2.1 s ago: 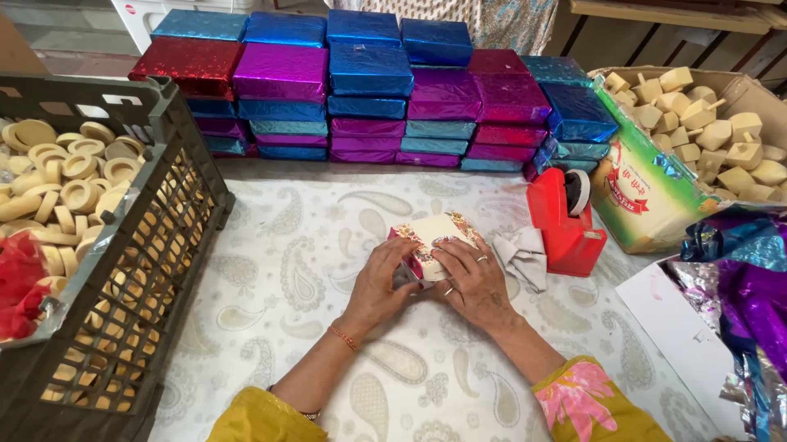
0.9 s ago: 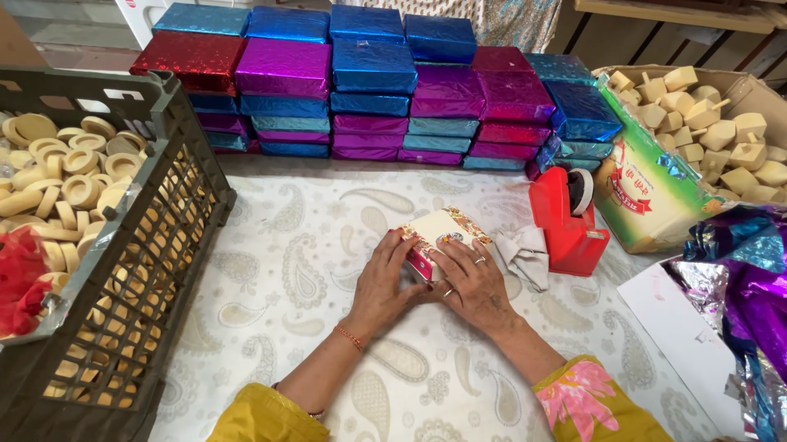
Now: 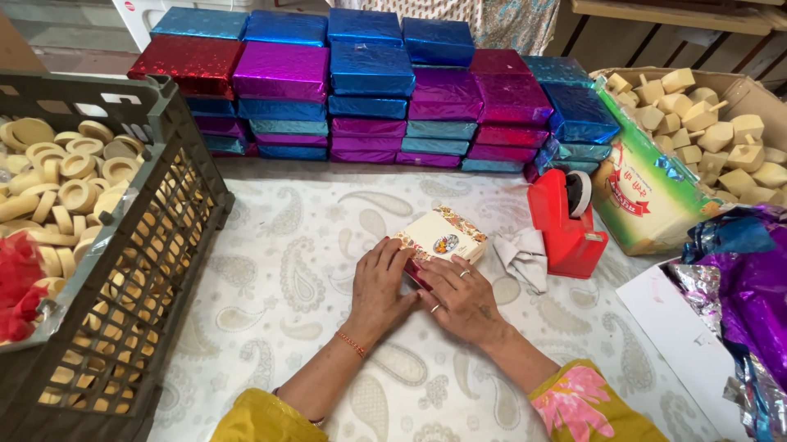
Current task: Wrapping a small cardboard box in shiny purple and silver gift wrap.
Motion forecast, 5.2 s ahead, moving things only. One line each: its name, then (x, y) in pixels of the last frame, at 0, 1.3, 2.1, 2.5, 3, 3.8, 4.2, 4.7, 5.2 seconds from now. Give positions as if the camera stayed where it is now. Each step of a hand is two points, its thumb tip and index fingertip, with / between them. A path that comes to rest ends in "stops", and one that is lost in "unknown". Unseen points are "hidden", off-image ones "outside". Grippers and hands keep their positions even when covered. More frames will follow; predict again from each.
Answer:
left hand: (418, 297)/(409, 250) (407, 269)/(392, 243) (402, 265)/(390, 242) (403, 265)/(381, 231) stops
right hand: (422, 292)/(420, 273) (465, 256)/(473, 251) (462, 253)/(470, 243) stops

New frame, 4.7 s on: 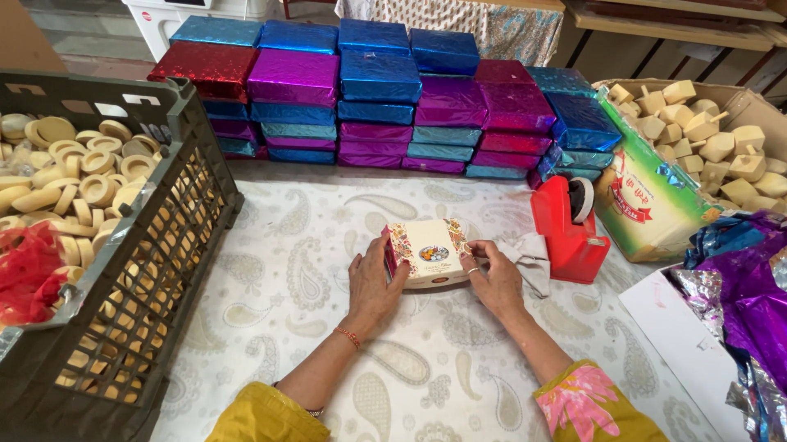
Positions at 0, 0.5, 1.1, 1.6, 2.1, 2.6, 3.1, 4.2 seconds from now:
right hand: (464, 256)/(471, 246) (465, 256)/(471, 246) (454, 263)/(465, 240) (460, 257)/(464, 249) (470, 250)/(474, 242) (466, 257)/(470, 250) (465, 259)/(466, 255) (469, 251)/(470, 229)

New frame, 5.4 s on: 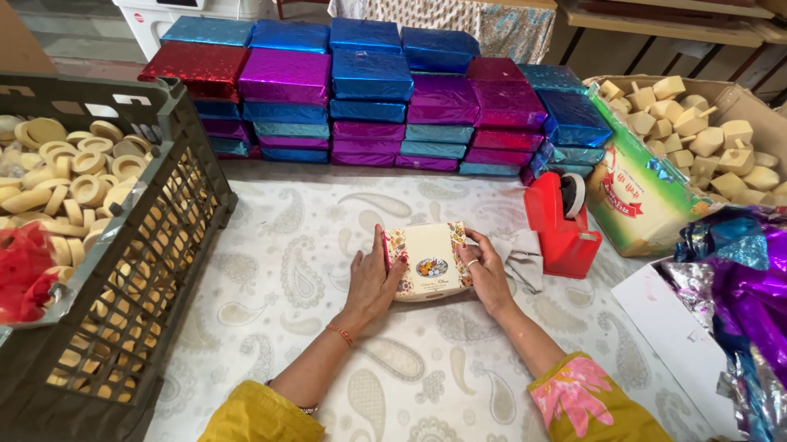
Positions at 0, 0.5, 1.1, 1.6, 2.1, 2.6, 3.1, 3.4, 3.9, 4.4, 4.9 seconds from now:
purple and silver foil wrapping sheet: (753, 301) (753, 301) (753, 301) (753, 301) (753, 301) (753, 301) (753, 301) (753, 301) (753, 301) (753, 301) outside
left hand: (403, 262)/(374, 225) (404, 267)/(372, 215) (400, 261)/(374, 217) (398, 263)/(379, 233) (398, 263)/(380, 230) (398, 264)/(379, 231) (422, 288)/(407, 242) stops
right hand: (463, 247)/(461, 232) (467, 248)/(466, 229) (460, 249)/(460, 231) (454, 255)/(462, 249) (449, 258)/(463, 224) (441, 265)/(451, 233) (480, 238)/(471, 227) (483, 237)/(475, 229) (535, 293)/(554, 271) outside (718, 387)/(728, 373)

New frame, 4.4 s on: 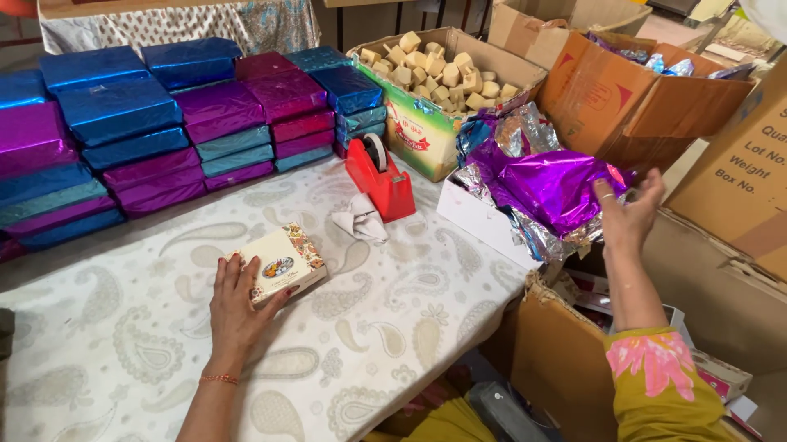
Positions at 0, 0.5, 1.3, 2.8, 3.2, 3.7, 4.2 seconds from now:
small cream floral cardboard box: (278, 264) (278, 264) (276, 265) (277, 263) (275, 266) (276, 289) (259, 300)
purple and silver foil wrapping sheet: (553, 184) (501, 200) (507, 197) (470, 146) (410, 201) (335, 222) (326, 245)
left hand: (287, 292)/(254, 259) (287, 293)/(253, 258) (286, 294)/(253, 259) (288, 292)/(256, 259) (287, 294)/(255, 259) (281, 287)/(273, 279) (203, 275)/(218, 276)
right hand: (599, 181)/(652, 168) (514, 241)/(514, 229) (539, 228)/(539, 217) (434, 175)/(433, 171) (326, 224)/(323, 219) (271, 274)/(263, 271) (279, 285)/(278, 264)

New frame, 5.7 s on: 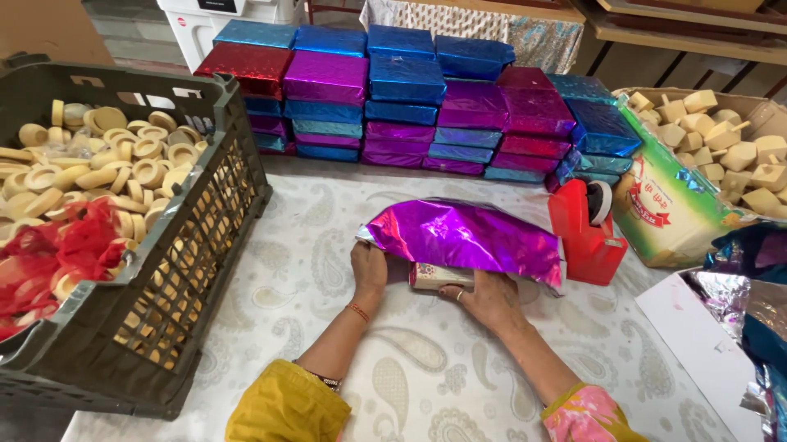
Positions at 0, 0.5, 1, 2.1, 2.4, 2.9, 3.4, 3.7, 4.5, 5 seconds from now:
small cream floral cardboard box: (439, 276) (445, 269) (444, 277) (472, 258) (501, 259) (529, 243) stops
purple and silver foil wrapping sheet: (462, 238) (473, 220) (493, 227) (464, 208) (456, 221) (435, 233) (419, 242) (421, 254) (436, 258) (438, 270)
left hand: (374, 235)/(382, 238) (381, 235)/(392, 240) (398, 245)/(398, 258) (377, 238)/(389, 235) (367, 230)/(378, 235) (340, 217)/(351, 223) (334, 218)/(349, 219) (329, 213)/(343, 215) (345, 220)/(346, 216) (357, 226)/(345, 199)
right hand: (441, 291)/(465, 255) (441, 288)/(465, 251) (462, 263)/(477, 257) (455, 278)/(477, 245) (479, 265)/(508, 242) (491, 250)/(532, 217) (484, 258)/(495, 228) (497, 260)/(495, 244) (537, 235)/(527, 234) (519, 244)/(540, 224)

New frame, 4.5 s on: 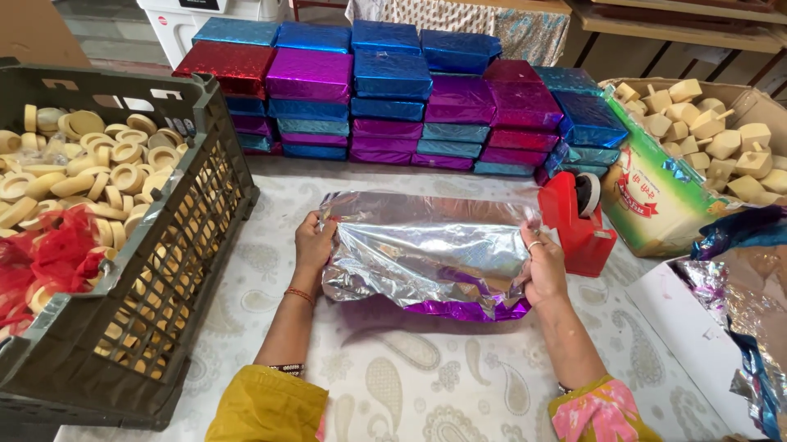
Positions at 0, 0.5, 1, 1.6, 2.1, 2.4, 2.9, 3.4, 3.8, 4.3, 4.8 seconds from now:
small cream floral cardboard box: (516, 241) (516, 241) (516, 241) (516, 241) (516, 241) (516, 241) (516, 241) (516, 241) (516, 237) (502, 257) (472, 279)
purple and silver foil wrapping sheet: (428, 255) (429, 267) (432, 268) (398, 246) (400, 246) (395, 243) (397, 247) (399, 250) (398, 252) (396, 252) (392, 251)
left hand: (334, 220)/(335, 216) (347, 226)/(333, 198) (417, 295)/(413, 256) (404, 271)/(401, 241) (412, 298)/(402, 245) (410, 312)/(401, 243) (414, 293)/(400, 246) (411, 309)/(402, 245) stops
right hand: (528, 228)/(518, 228) (510, 238)/(531, 218) (469, 258)/(473, 248) (441, 290)/(436, 267) (453, 293)/(455, 282) (457, 274)/(466, 272) (438, 290)/(447, 290) (505, 242)/(505, 240) (511, 243)/(536, 219) (508, 256)/(519, 255) (489, 269)/(502, 252)

